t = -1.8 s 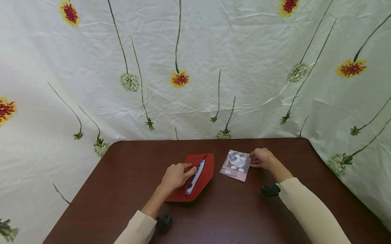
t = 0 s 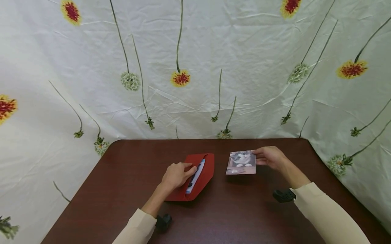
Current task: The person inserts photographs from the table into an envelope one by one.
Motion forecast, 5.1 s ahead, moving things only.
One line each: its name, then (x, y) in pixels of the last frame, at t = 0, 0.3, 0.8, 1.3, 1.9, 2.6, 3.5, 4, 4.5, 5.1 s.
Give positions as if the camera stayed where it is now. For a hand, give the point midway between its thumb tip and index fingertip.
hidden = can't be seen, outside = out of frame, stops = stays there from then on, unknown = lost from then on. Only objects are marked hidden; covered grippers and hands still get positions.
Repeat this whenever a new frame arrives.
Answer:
kitten photograph: (241, 163) (238, 162) (230, 161) (219, 168) (211, 173) (204, 175) (198, 174) (196, 175) stops
right hand: (243, 152) (241, 152) (232, 151) (222, 156) (214, 159) (207, 159) (199, 160) (196, 162) stops

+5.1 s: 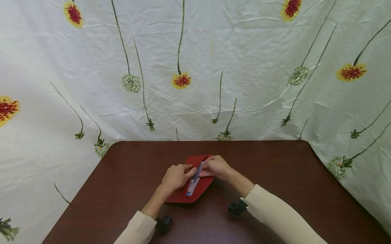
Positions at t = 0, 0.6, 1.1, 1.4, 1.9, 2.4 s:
right hand: (194, 165) (194, 166) (195, 165) (201, 162) (216, 160) unknown

